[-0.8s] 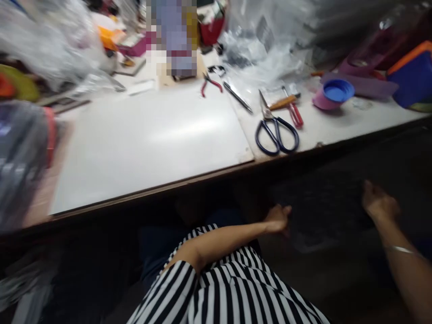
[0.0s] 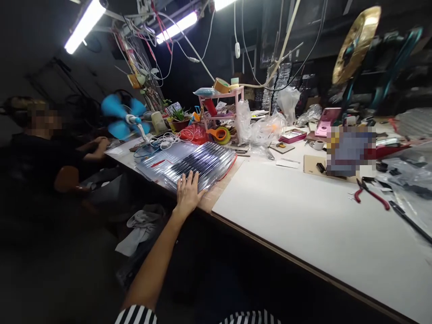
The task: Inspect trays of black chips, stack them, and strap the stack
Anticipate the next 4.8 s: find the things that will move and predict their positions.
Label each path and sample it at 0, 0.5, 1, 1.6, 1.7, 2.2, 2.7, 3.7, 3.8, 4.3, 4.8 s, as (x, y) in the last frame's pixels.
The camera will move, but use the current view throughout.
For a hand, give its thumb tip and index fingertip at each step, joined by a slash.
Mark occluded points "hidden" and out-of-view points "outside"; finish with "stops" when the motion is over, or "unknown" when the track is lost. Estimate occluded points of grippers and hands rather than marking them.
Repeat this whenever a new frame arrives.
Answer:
clear tray of black chips: (200, 167) (200, 167) (200, 169) (198, 169) (194, 170) (201, 193) (284, 223) (292, 222) (292, 222) (285, 222) (286, 221)
clear ribbed plastic tray lid: (200, 164) (200, 164) (201, 167) (199, 167) (195, 168) (202, 189) (284, 219) (198, 166) (193, 166) stops
left hand: (206, 187)/(200, 173) (202, 185)/(195, 174) (203, 186)/(195, 174) (197, 183)/(191, 172) (182, 179)/(174, 172) (164, 194)/(167, 190) (238, 191)/(239, 194) (180, 177)/(175, 175) (183, 177)/(175, 175) (280, 195)/(277, 177) (290, 194)/(290, 180)

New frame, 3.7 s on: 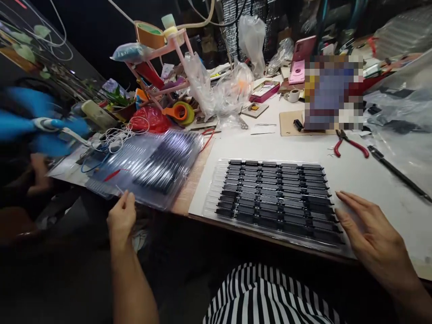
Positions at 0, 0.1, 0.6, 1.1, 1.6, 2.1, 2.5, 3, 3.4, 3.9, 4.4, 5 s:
clear tray of black chips: (273, 200) (272, 199) (272, 197) (280, 195) (279, 195) (273, 195) (269, 210) (266, 224) (265, 229) (279, 219) (269, 213) (261, 202)
left hand: (132, 193)/(127, 190) (135, 193)/(126, 191) (257, 177)/(251, 154) (267, 174)/(266, 155) (264, 202)/(265, 185) (217, 193)/(211, 180) (204, 202)/(203, 195) (197, 221)/(196, 208) (196, 201)/(207, 191) (189, 197)/(204, 178) (200, 195)/(206, 177) (201, 188)/(208, 174)
right hand: (339, 213)/(335, 191) (336, 213)/(332, 192) (341, 213)/(336, 198) (346, 213)/(341, 198) (346, 213)/(340, 199) (351, 213)/(343, 199) (353, 241)/(340, 220) (370, 260)/(356, 234) (367, 226)/(330, 227) (390, 220)/(353, 210) (352, 208)/(334, 188) (330, 200)/(318, 186)

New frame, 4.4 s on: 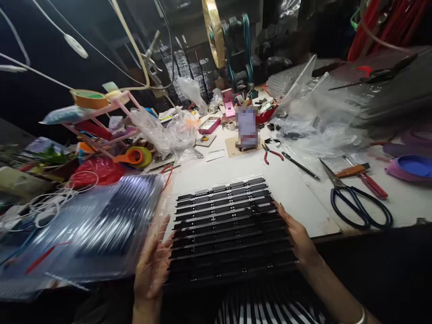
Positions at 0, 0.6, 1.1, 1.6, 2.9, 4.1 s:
clear tray of black chips: (228, 231) (223, 224) (227, 223) (220, 219) stops
left hand: (163, 239)/(168, 217) (166, 231)/(172, 213) (167, 231)/(172, 215) (163, 226)/(169, 209) (166, 233)/(169, 217) (168, 232)/(170, 218)
right hand: (276, 203)/(264, 193) (268, 202)/(259, 193) (281, 208)/(266, 201) (265, 205)/(268, 199) (263, 202)/(253, 201) (272, 210)/(267, 202)

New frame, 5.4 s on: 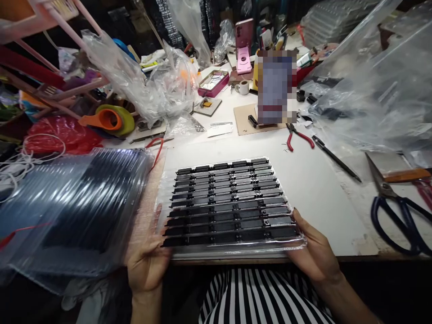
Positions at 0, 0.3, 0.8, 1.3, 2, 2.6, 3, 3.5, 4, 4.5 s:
clear tray of black chips: (224, 203) (225, 205) (226, 208) (221, 205) (219, 202) (218, 200) (217, 199) (218, 198) (220, 201) (216, 205)
left hand: (159, 246)/(157, 208) (159, 244)/(157, 208) (156, 242)/(160, 214) (160, 240)/(159, 213) (161, 241)/(159, 212) (157, 234)/(160, 209) (156, 231)/(161, 209) (159, 229)/(160, 209) (160, 231)/(166, 221) (153, 234)/(162, 227)
right hand: (290, 208)/(276, 199) (292, 207)/(279, 200) (294, 214)/(286, 200) (292, 207)/(280, 198) (291, 213)/(283, 194) (293, 211)/(283, 191) (291, 215)/(278, 195) (291, 214)/(277, 203) (291, 216)/(281, 200) (291, 217)/(279, 205)

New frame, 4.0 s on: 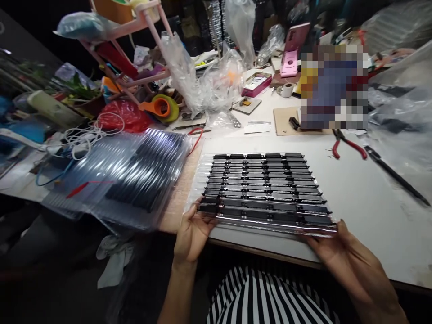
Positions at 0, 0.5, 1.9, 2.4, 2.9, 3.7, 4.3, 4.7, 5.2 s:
clear tray of black chips: (258, 190) (254, 192) (259, 185) (263, 183) (264, 183) (254, 204) (245, 200) (254, 196) (259, 198)
left hand: (198, 206)/(204, 197) (192, 206)/(200, 202) (187, 197)/(197, 193) (183, 193)/(195, 182) (187, 194)/(200, 186) (202, 215)/(200, 200) (212, 185)/(210, 172) (249, 162)/(245, 146) (192, 205)/(192, 193)
right hand: (335, 218)/(324, 201) (334, 220)/(321, 207) (356, 212)/(320, 222) (385, 207)/(340, 221) (388, 205)/(346, 219) (298, 274)/(297, 296) (289, 251)/(275, 231) (221, 320)/(203, 271) (292, 249)/(277, 232)

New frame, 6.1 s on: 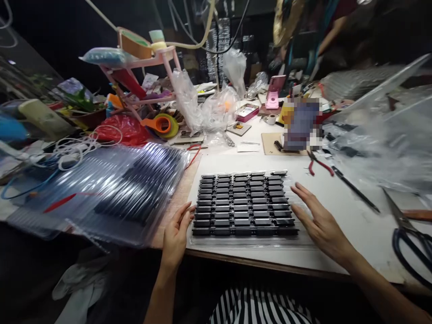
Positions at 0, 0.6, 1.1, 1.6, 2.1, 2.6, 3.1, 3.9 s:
clear tray of black chips: (247, 207) (248, 209) (256, 217) stops
clear ribbed plastic tray lid: (128, 190) (128, 190) (128, 190) (128, 190) (128, 190) (101, 190) (262, 215) (259, 201)
left hand: (192, 211)/(191, 202) (188, 215)/(188, 204) (194, 218)/(194, 209) (170, 241)/(173, 226) (106, 241)/(78, 239) (90, 247)/(74, 246) (175, 225)/(175, 209) (195, 236)/(180, 205)
right hand: (293, 205)/(290, 186) (297, 191)/(290, 177) (329, 236)/(315, 217) (313, 231)/(305, 214) (310, 230)/(309, 209) (322, 221)/(315, 206) (349, 220)/(324, 193) (345, 205)/(326, 186)

